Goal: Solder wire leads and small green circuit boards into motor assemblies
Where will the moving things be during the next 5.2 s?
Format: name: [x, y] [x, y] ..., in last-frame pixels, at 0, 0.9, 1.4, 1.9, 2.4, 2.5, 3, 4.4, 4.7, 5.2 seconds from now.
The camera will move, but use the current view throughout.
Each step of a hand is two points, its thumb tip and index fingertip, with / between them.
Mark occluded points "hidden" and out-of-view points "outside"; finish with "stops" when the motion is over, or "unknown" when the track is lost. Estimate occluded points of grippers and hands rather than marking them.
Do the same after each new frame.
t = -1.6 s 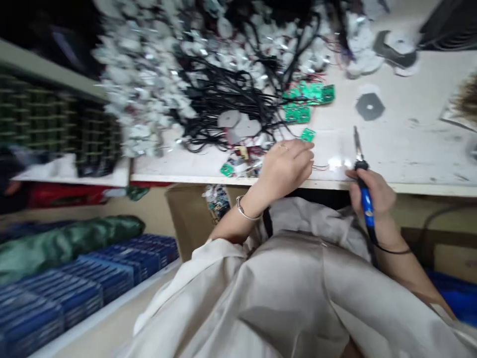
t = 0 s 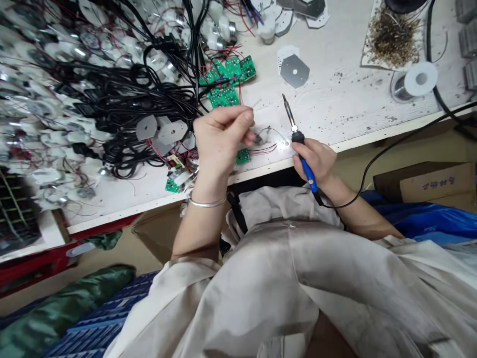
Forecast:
blue soldering iron: [301, 151] [306, 148] [334, 157] [332, 163] [331, 162] [331, 162] [361, 144] [339, 151] stops
small motor with white gearbox: [252, 137] [273, 131] [273, 131] [273, 131] [273, 131] [273, 131] [273, 131] hidden hidden hidden
left hand: [252, 109]/[250, 112] [271, 150]/[271, 154] [271, 148]/[273, 151] [272, 149]/[273, 152] [271, 149]/[272, 152] [271, 149]/[272, 152] [275, 150]/[271, 150] [273, 151]/[275, 158] stops
right hand: [293, 157]/[288, 145] [297, 155]/[290, 140] [335, 154]/[320, 148] [325, 152]/[312, 154] [323, 151]/[310, 154] [325, 151]/[311, 153] [372, 134]/[350, 132] [331, 137]/[315, 148] stops

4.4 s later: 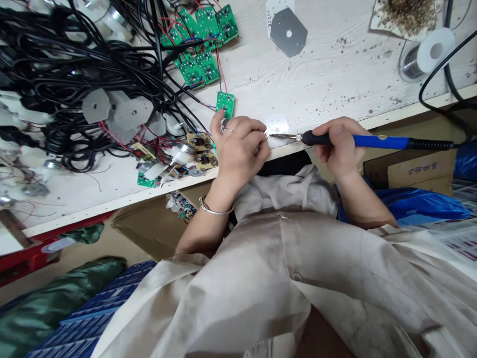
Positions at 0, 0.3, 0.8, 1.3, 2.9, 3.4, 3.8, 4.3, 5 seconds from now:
blue soldering iron: [339, 139] [336, 139] [336, 141] [344, 139] hidden [321, 102] [291, 112] [308, 94] [284, 102]
white and grey LED plate: [288, 33] [288, 33] [288, 33] [288, 33] hidden [299, 119] [278, 130] [283, 125] [271, 129]
left hand: [264, 138]/[267, 145] [264, 138]/[266, 145] [264, 138]/[266, 146] [259, 143]/[256, 143] [246, 89]/[236, 62] [256, 109]/[258, 117] [248, 116]/[250, 119] [248, 119]/[249, 118] [251, 123]/[252, 123]
right hand: [332, 122]/[312, 136] [326, 121]/[308, 136] [329, 124]/[310, 137] [349, 123]/[326, 125] unknown

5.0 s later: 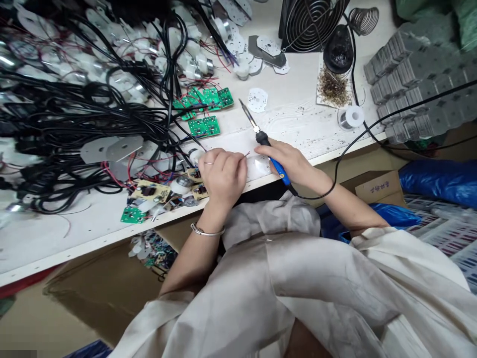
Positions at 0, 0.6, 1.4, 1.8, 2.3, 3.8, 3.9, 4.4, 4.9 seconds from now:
blue soldering iron: [266, 145] [264, 162] [256, 156] [309, 127] [340, 117] [302, 173] [299, 174] [296, 175] [297, 170]
left hand: [242, 161]/[242, 160] [241, 162]/[240, 164] [241, 163]/[240, 165] [239, 165]/[241, 167] [236, 163]/[242, 160] [242, 173]/[243, 178] stops
right hand: [268, 162]/[251, 152] [269, 171]/[253, 165] [251, 172]/[240, 159] [302, 133]/[293, 114] [336, 107]/[332, 95] [293, 164]/[282, 170] [291, 165]/[281, 171] [284, 168]/[276, 174] [288, 166]/[280, 163]

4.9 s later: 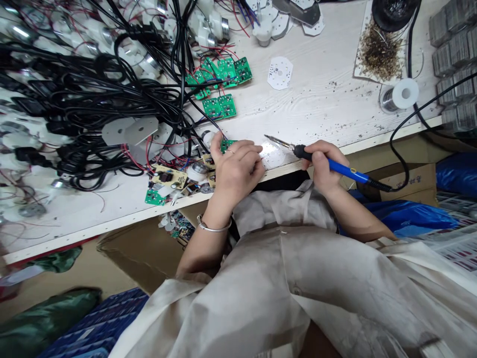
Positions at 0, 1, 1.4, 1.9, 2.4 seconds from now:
blue soldering iron: [323, 160] [319, 168] [318, 167] [317, 167] [312, 157]
right hand: [314, 155]/[304, 150] [312, 157]/[299, 159] [312, 158]/[299, 159] [310, 160]/[298, 160] [303, 159]/[303, 145]

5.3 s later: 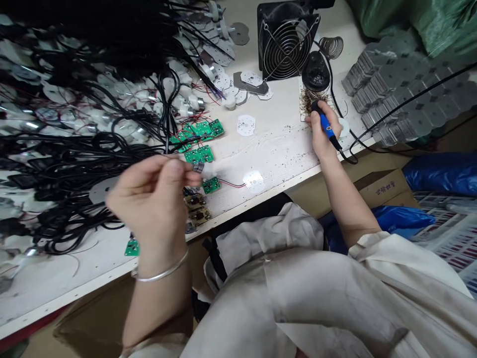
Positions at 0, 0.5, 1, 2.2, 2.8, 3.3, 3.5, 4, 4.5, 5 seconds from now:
small motor with white gearbox: [200, 172] [238, 176] stops
left hand: [184, 163]/[174, 160] [240, 179]/[243, 178] [246, 183]/[248, 186] [244, 190]/[246, 193] [243, 190]/[245, 194] [244, 190]/[245, 194] [244, 190]/[245, 194] [249, 186]/[250, 190] [244, 190]/[247, 195] [244, 190]/[246, 195]

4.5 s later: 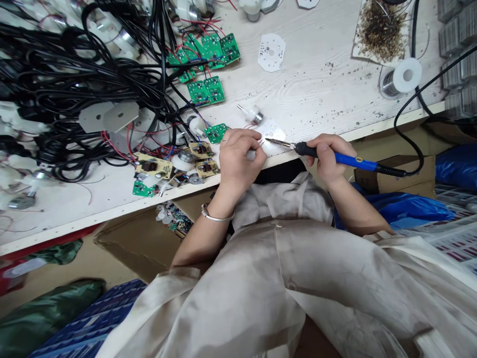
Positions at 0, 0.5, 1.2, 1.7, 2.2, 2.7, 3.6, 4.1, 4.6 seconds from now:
blue soldering iron: [328, 155] [324, 153] [326, 152] [331, 149] [333, 150] [337, 148] [282, 67] [297, 112] [277, 114]
white LED plate: [271, 52] [271, 52] [271, 52] [271, 52] [271, 52] [271, 52] [266, 62] [278, 104] [267, 131]
small green circuit board with leads: [215, 89] [215, 89] [215, 89] [215, 89] [215, 89] [215, 89] [215, 89] [213, 102] [212, 113]
left hand: [257, 147]/[259, 152] [256, 147]/[258, 153] [257, 147]/[259, 154] [257, 147]/[259, 153] [259, 148]/[261, 151] [251, 137]/[251, 141] [117, 118]/[99, 110] [224, 105]/[228, 96] [246, 133]/[245, 128]
right hand: [318, 142]/[306, 146] [313, 142]/[301, 147] [316, 141]/[303, 144] [326, 137]/[309, 141] [331, 138]/[313, 141] [338, 136]/[321, 134] [271, 85]/[264, 63] [284, 125]/[276, 105] [276, 126]/[258, 111]

